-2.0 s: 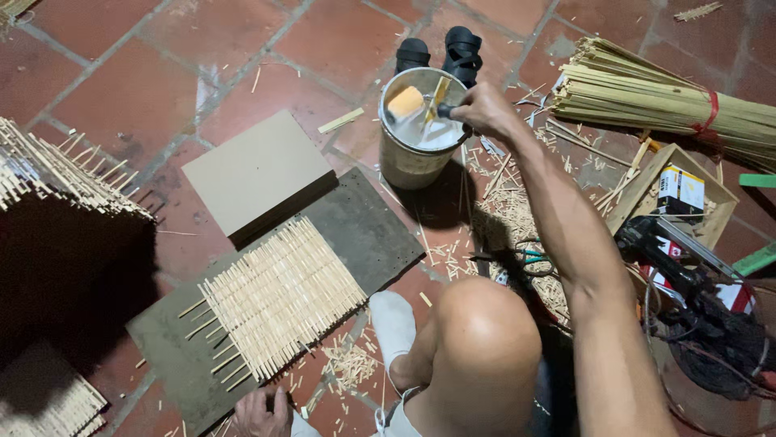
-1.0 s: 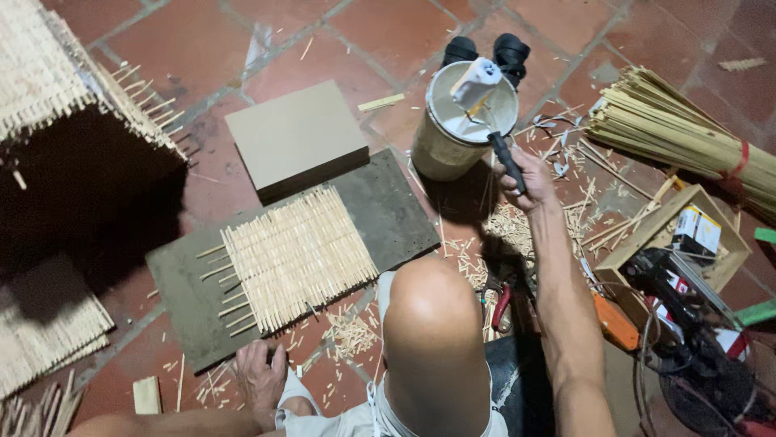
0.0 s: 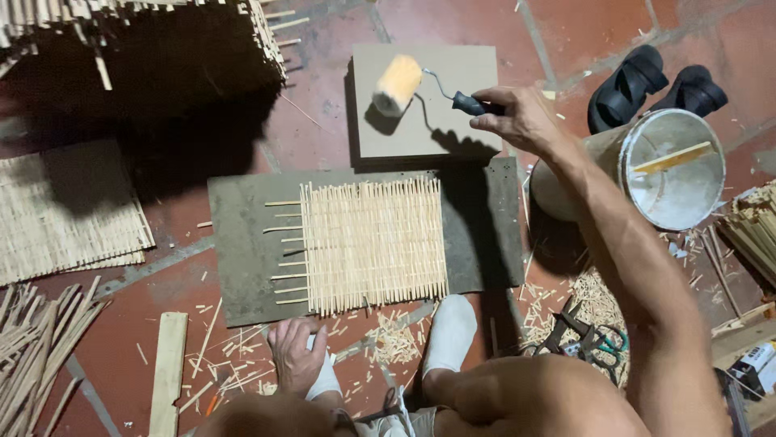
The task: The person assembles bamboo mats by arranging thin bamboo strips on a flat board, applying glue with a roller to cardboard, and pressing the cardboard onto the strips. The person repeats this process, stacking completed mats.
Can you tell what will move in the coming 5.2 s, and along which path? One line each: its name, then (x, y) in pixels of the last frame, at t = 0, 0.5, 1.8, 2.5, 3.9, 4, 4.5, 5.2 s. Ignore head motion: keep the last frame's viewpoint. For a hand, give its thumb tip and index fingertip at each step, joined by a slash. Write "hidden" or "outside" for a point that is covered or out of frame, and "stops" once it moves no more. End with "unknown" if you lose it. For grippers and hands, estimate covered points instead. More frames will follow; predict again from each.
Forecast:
glue roller with orange foam head and black handle: (412, 84) (449, 92) (518, 57) (505, 140) (425, 86) (417, 57) (382, 60) (402, 113)
left hand: (325, 330)/(316, 329) (325, 330)/(318, 328) (323, 332)/(317, 329) (323, 329)/(316, 327) (385, 171)/(373, 164) (384, 162)/(371, 159) (373, 160)/(370, 151) (361, 147)/(358, 138)
right hand: (473, 123)/(473, 96) (517, 105)/(514, 79) (588, 46)/(583, 24) (519, 194)/(537, 194) (449, 143)/(452, 126) (442, 123)/(445, 112) (407, 128)/(412, 114) (477, 148)/(469, 130)

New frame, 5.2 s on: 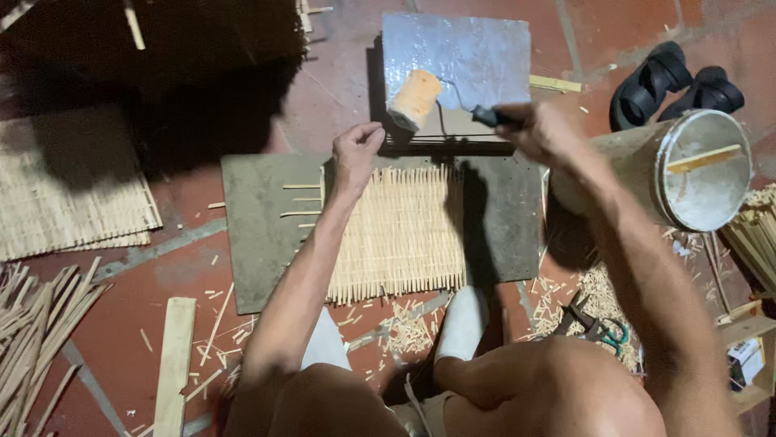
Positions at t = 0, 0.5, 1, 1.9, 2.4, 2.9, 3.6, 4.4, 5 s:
glue roller with orange foam head and black handle: (427, 96) (516, 108) (466, 104) (414, 65) (432, 72) (560, 93) (514, 56) (484, 9) (426, 14)
left hand: (383, 130)/(380, 120) (389, 128)/(385, 122) (385, 126)/(380, 118) (358, 134)/(356, 116) (390, 130)/(380, 119) (389, 133)/(379, 121) (381, 137)/(373, 129) stops
right hand: (504, 138)/(496, 118) (582, 100)/(593, 82) (532, 88)/(540, 68) (500, 67)/(506, 63) (497, 71)/(507, 62) (629, 73)/(638, 64) (584, 27)/(594, 19) outside outside

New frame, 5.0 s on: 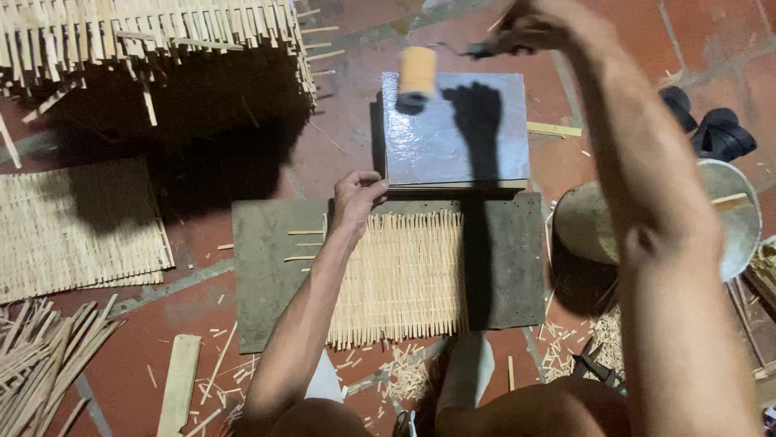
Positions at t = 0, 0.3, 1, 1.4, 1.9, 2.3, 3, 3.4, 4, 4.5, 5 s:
glue roller with orange foam head and black handle: (427, 69) (433, 34) (682, 254) (704, 264) stops
grey-brown cardboard sheet: (455, 127) (455, 127) (455, 127) (455, 127) (449, 129) (464, 120) (440, 147) (417, 209) (385, 279) (387, 271) (395, 271)
left hand: (387, 181)/(382, 176) (387, 178)/(381, 170) (374, 174)/(365, 146) (374, 132)/(375, 137) (391, 107)/(389, 130) (398, 84)/(385, 126) (323, 138)/(331, 140) (285, 196)/(296, 203) (312, 299)/(307, 275) (314, 296)/(316, 277) (315, 291)/(324, 269)
right hand: (489, 32)/(499, 27) (509, 26)/(515, 22) (694, 342)/(704, 330) (585, 190)/(585, 179) (517, 121)/(527, 148) (539, 132)/(534, 136) (552, 182)/(535, 150) (549, 203)/(518, 196) (464, 297)/(471, 262) (468, 291)/(469, 258) (483, 293)/(469, 261)

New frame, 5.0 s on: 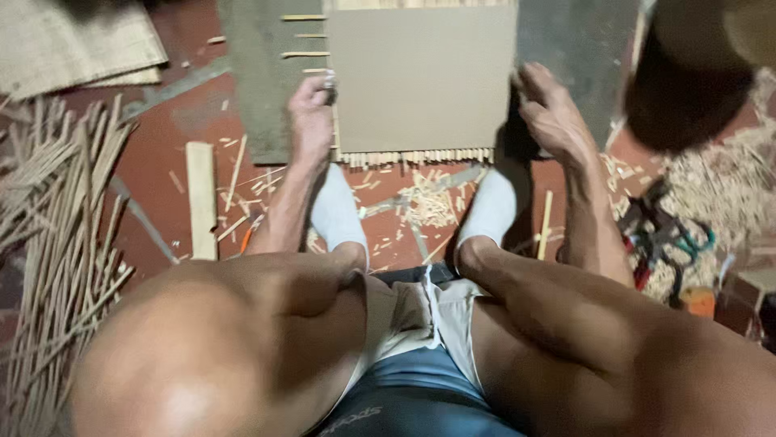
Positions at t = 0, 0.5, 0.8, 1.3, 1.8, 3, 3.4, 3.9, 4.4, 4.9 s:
left hand: (329, 108)/(337, 81) (343, 101)/(343, 81) (340, 108)/(345, 79) (331, 115)/(340, 74) (327, 107)/(338, 72) (371, 128)/(359, 120) (388, 170)/(394, 131) (399, 140)/(380, 60) stops
right hand: (529, 111)/(518, 73) (533, 122)/(523, 69) (531, 118)/(524, 67) (506, 119)/(516, 72) (488, 124)/(508, 81) (438, 112)/(444, 82) (437, 102)/(444, 74) (427, 116)/(443, 72) (479, 103)/(481, 84) (497, 88)/(504, 89)

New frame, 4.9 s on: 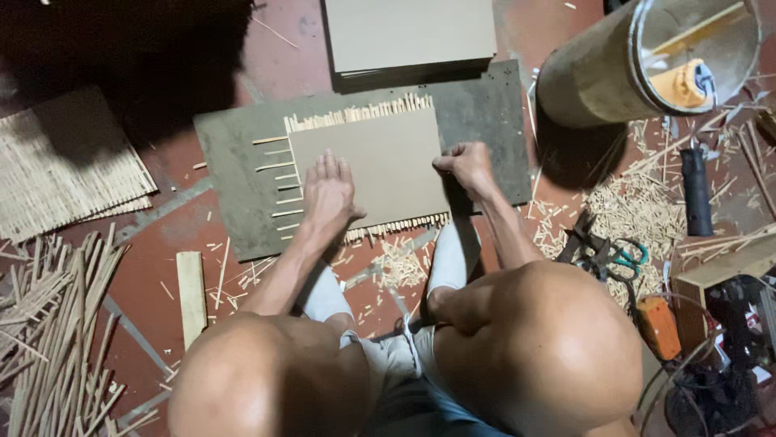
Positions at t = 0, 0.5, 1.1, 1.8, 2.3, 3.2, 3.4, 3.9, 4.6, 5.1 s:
grey-brown cardboard sheet: (370, 169) (374, 169) (326, 130) hidden hidden hidden hidden hidden hidden hidden
woven bamboo strip mat: (361, 114) (365, 113) (335, 115) (357, 145) (332, 178) (180, 104) outside outside outside outside
left hand: (364, 215)/(339, 157) (366, 218)/(342, 159) (306, 160)/(309, 125) (86, 138)/(214, 111) (178, 222)/(209, 188) (40, 188)/(57, 168) outside outside outside outside
right hand: (437, 162)/(443, 162) (440, 165)/(435, 159) (449, 176)/(439, 158) (469, 166)/(451, 170) (449, 150)/(429, 150) (355, 16)/(347, 5) outside outside outside outside

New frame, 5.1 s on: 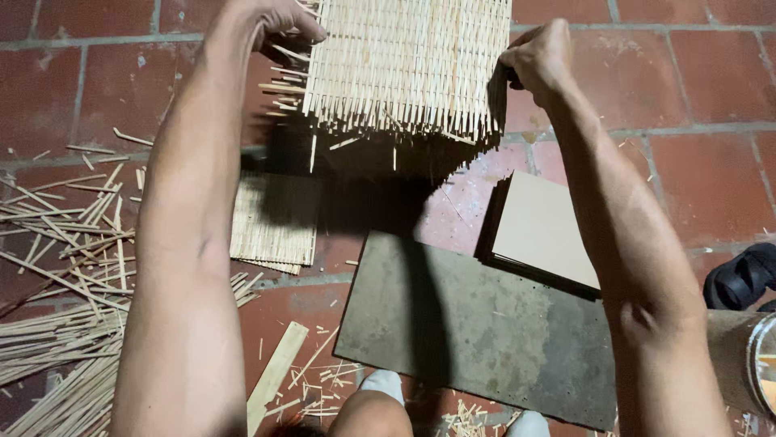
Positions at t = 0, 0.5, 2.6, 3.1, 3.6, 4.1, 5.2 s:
left hand: (327, 37)/(317, 30) (356, 36)/(378, 14) (417, 68)/(391, 7) (425, 39)/(401, 1) unknown
right hand: (507, 55)/(509, 51) (473, 59)/(452, 44) (554, 144)/(564, 116) (508, 392)/(508, 378) (515, 388)/(515, 377) (512, 407)/(510, 394) (610, 415)/(604, 410)

